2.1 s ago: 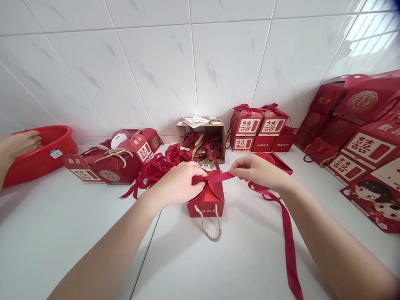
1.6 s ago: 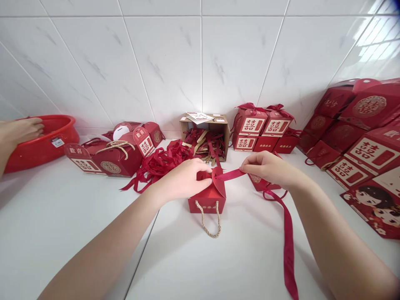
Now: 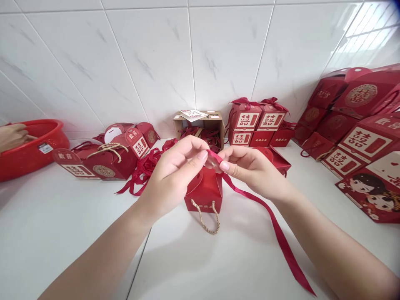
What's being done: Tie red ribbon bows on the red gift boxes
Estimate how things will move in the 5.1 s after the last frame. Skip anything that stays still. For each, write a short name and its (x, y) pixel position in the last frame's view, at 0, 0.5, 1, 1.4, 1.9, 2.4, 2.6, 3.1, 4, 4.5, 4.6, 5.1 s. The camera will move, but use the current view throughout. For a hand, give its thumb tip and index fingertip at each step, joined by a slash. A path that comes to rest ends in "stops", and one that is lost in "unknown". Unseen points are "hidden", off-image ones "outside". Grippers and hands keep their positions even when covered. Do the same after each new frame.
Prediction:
small red gift box with gold rope handle: (204, 193) (208, 189) (221, 195) (222, 196) (221, 195) (223, 193) (223, 194) (221, 217) (220, 213) stops
red satin ribbon: (265, 205) (264, 155) (232, 187) (229, 187) (224, 186) (224, 177) (229, 176) (222, 203) (220, 202) (221, 200) stops
left hand: (209, 152)/(211, 159) (204, 180)/(200, 176) (208, 178)/(210, 176) (203, 179)/(207, 177) (208, 164)/(201, 178) (186, 158)/(185, 162) (214, 168)/(208, 175) (199, 194)/(193, 206) (182, 211)/(191, 217) (193, 219)/(200, 202) (191, 212)/(196, 195) (172, 186)/(168, 185)
right hand: (219, 164)/(215, 166) (324, 111)/(311, 123) (220, 171)/(215, 177) (221, 174)/(218, 182) (218, 174)/(217, 180) (237, 164)/(248, 176) (240, 182)/(250, 195) (241, 212)/(255, 210) (257, 215)/(254, 220) (246, 208)/(245, 221) (248, 206)/(247, 209) (268, 196)/(266, 189)

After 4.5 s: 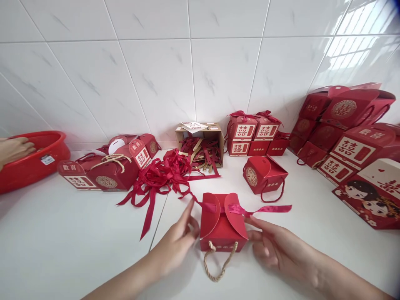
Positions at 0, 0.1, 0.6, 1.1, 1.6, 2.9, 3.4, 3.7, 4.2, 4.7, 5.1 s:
small red gift box with gold rope handle: (223, 222) (224, 222) (222, 223) (226, 238) (228, 240) (228, 240) (228, 240) (228, 240) (228, 240) (233, 233) (237, 244)
red satin ribbon: (224, 208) (224, 209) (226, 209) (235, 228) hidden hidden (244, 233) (225, 211) (229, 217) (231, 219) (235, 227)
left hand: (197, 228)/(203, 211) (195, 221)/(199, 204) (177, 195)/(173, 193) (170, 155)/(177, 160) (216, 122)/(225, 145) (240, 177)/(225, 193) (217, 194)/(225, 185) unknown
right hand: (249, 216)/(248, 230) (250, 214)/(250, 218) (269, 203)/(267, 197) (294, 156)/(282, 155) (283, 113)/(277, 118) (252, 171)/(237, 174) (262, 182)/(245, 175) (309, 206)/(313, 216) (247, 213)/(251, 216) (257, 219)/(273, 229) (245, 211)/(248, 224)

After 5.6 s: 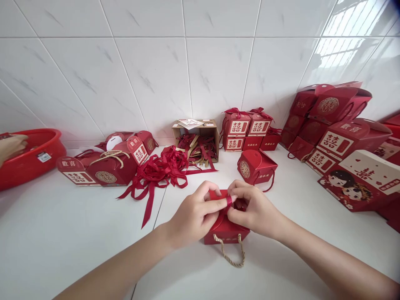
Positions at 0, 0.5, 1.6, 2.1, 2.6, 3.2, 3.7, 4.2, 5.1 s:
small red gift box with gold rope handle: (226, 220) (226, 217) (217, 219) (310, 106) (277, 121) (275, 124) stops
red satin ribbon: (229, 203) (223, 203) (213, 207) (315, 91) (273, 111) (276, 113) stops
small red gift box with red rope handle: (257, 167) (257, 167) (257, 167) (257, 167) (257, 167) (249, 168) (218, 187) stops
red satin ribbon: hidden hidden hidden hidden hidden hidden (173, 179) (211, 182) (237, 155)
left hand: (217, 206)/(233, 208) (205, 196)/(211, 199) (185, 204)/(188, 188) (186, 208)/(189, 190) (186, 209)/(193, 192) (189, 213)/(195, 194) (180, 185)/(181, 183) (210, 164)/(214, 167) (158, 152)/(139, 172)
right hand: (230, 211)/(237, 214) (245, 211)/(253, 213) (233, 247)/(221, 194) (290, 111)/(323, 96) (270, 116)/(285, 114) (249, 148)/(246, 152) (236, 140)/(238, 119) (220, 152)/(203, 169) unknown

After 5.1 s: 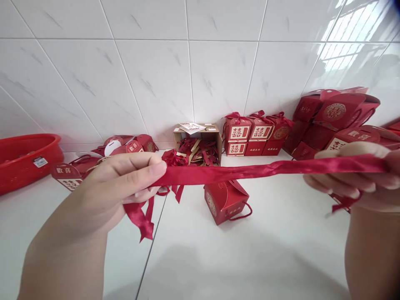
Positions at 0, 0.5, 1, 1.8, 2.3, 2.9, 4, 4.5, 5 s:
small red gift box with red rope handle: (226, 201) (226, 201) (226, 201) (220, 213) (219, 215) (220, 212) (230, 221) (227, 220) (228, 218)
red satin ribbon: (250, 171) (267, 166) (305, 162) (269, 200) (267, 204) (250, 206) (243, 222) (243, 223) (232, 201)
left hand: (162, 167)/(140, 190) (172, 165)/(153, 185) (124, 143)/(103, 176) (217, 211)/(229, 198) (225, 196)/(226, 197) (220, 183)/(222, 180) unknown

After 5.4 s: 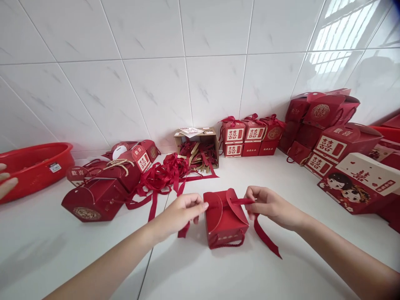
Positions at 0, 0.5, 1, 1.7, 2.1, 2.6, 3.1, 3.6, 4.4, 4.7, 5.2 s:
red satin ribbon: (224, 203) (224, 200) (223, 206) (230, 199) (230, 194) (231, 201) (230, 201) (230, 200) (228, 197) stops
left hand: (211, 204)/(201, 214) (197, 199)/(190, 201) (200, 206)/(190, 212) (197, 236)/(203, 209) (173, 171)/(178, 171) (185, 145)/(183, 140) (204, 127)/(212, 129) (217, 133)/(227, 144) (225, 172)/(222, 191) (221, 176)/(207, 189) (220, 173)/(233, 182)
right hand: (244, 206)/(252, 206) (260, 187)/(261, 194) (254, 194)/(272, 205) (250, 201)/(260, 231) (269, 171)/(266, 174) (267, 150)/(264, 149) (265, 128)/(264, 132) (258, 122)/(259, 128) (237, 171)/(221, 173) (242, 176)/(221, 179) (245, 171)/(229, 165)

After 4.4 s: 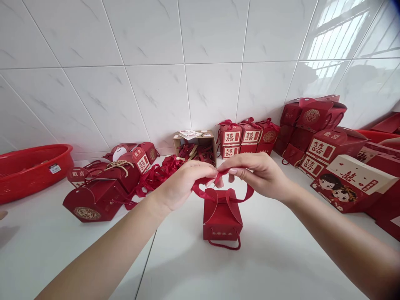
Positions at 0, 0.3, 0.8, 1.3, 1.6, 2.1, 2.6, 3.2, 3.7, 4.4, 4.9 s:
small red gift box with red rope handle: (222, 216) (222, 216) (222, 216) (222, 216) (222, 216) (224, 211) (228, 219) (226, 226) (227, 223) (223, 219) (221, 219)
red satin ribbon: (222, 193) (221, 191) (223, 191) (221, 203) (221, 201) (222, 203) (226, 202) (230, 210) (226, 212) (224, 209) (225, 209)
left hand: (219, 171)/(216, 188) (216, 175)/(203, 186) (215, 172)/(227, 181) (155, 218)/(151, 225) (205, 207)/(201, 197) (198, 197)/(196, 198) (218, 213)/(229, 208) (220, 217)/(236, 220) (207, 209)/(209, 214) (207, 193)/(203, 199) (200, 199)/(203, 191)
right hand: (230, 170)/(215, 172) (235, 175)/(215, 178) (238, 171)/(223, 165) (285, 200)/(281, 197) (243, 190)/(247, 196) (242, 199)/(262, 201) (236, 193)/(240, 206) (235, 221)/(241, 218) (254, 217)/(259, 216) (255, 224)/(259, 229) (251, 216)/(253, 213)

